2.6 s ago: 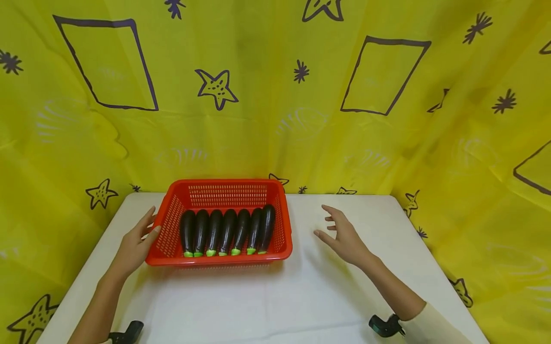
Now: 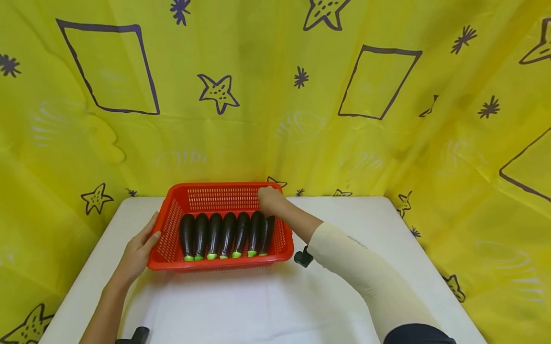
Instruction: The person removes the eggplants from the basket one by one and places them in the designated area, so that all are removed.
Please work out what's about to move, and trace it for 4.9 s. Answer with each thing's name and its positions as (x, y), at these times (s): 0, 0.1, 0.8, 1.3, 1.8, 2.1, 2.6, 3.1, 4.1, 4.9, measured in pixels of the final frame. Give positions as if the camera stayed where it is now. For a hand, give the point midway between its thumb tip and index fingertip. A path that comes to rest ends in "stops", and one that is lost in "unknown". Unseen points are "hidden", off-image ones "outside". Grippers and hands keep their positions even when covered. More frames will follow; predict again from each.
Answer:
dark purple eggplant with green stem: (268, 232) (268, 232) (269, 233) (265, 235) (263, 235) (261, 235) (258, 234) (257, 231) (239, 232) (238, 230)
right hand: (267, 212) (266, 212) (266, 213) (263, 221) (261, 222) (259, 223) (258, 221) (257, 216) (240, 216) (240, 214)

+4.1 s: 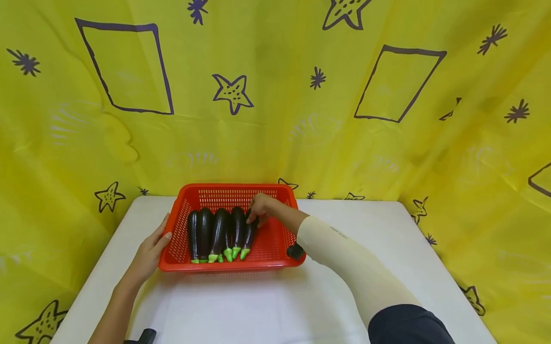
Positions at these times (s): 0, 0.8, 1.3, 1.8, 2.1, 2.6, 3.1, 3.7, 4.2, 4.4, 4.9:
dark purple eggplant with green stem: (250, 234) (249, 232) (245, 231) (241, 231) (242, 231) (241, 231) (242, 230) (245, 232) (245, 228) (245, 227) (250, 223)
right hand: (251, 218) (250, 215) (247, 215) (244, 214) (243, 213) (245, 213) (246, 212) (249, 213) (249, 210) (249, 208) (254, 205)

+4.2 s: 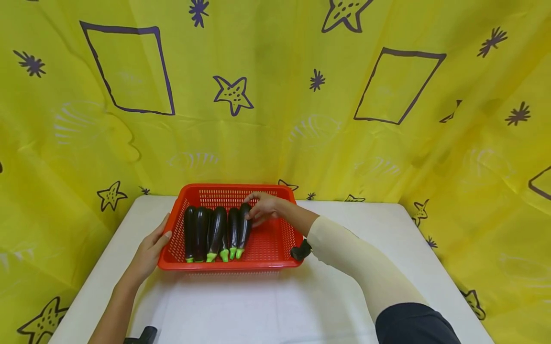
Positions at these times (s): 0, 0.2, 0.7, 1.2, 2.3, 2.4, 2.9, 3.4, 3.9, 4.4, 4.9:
dark purple eggplant with green stem: (244, 228) (245, 227) (249, 224) (254, 223) (266, 216) (268, 216) (282, 210) (298, 208) (314, 209) (315, 222) (312, 230)
left hand: (173, 222) (173, 222) (173, 223) (176, 221) (180, 211) stops
right hand: (249, 210) (249, 209) (254, 206) (259, 206) (269, 197) (271, 196) (284, 190) (301, 188) (318, 192) (318, 205) (315, 214)

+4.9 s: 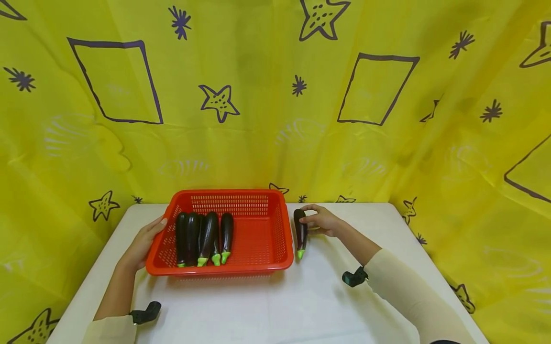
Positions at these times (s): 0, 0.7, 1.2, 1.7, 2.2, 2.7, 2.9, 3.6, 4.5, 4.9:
right hand: (305, 216) (308, 220) (308, 219) (308, 219) (310, 208) (304, 196) (298, 194) (269, 189) (249, 201) (241, 210)

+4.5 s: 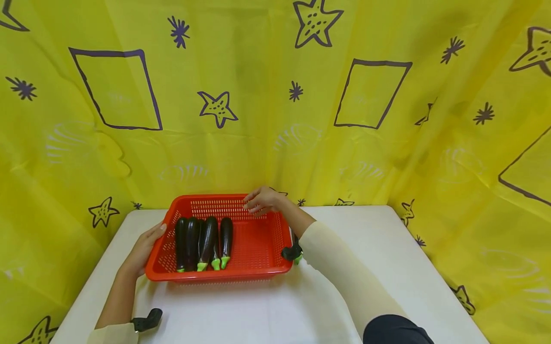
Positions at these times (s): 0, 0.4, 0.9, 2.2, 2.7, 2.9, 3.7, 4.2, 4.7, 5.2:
dark purple eggplant with green stem: (226, 241) (226, 241) (226, 241) (227, 244) (231, 244) (232, 243) (235, 237) (240, 234) (253, 226) (264, 222)
right hand: (248, 205) (240, 214) (238, 220) (230, 230) (233, 228) (233, 228) (235, 220) (240, 216) (256, 207) (269, 204)

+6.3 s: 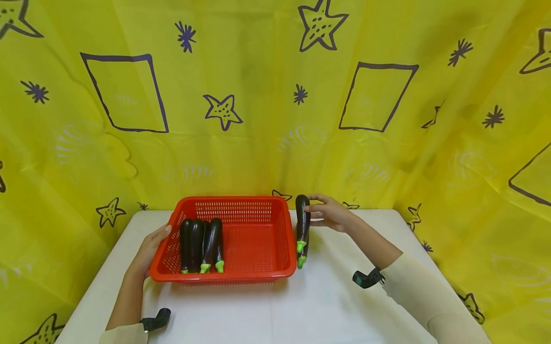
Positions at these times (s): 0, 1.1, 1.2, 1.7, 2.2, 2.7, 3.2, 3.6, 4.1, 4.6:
dark purple eggplant with green stem: (303, 221) (316, 238) stops
right hand: (310, 205) (322, 223) (322, 223) (322, 226) (320, 227) (320, 227) (322, 223) (321, 213) (302, 207) (278, 202)

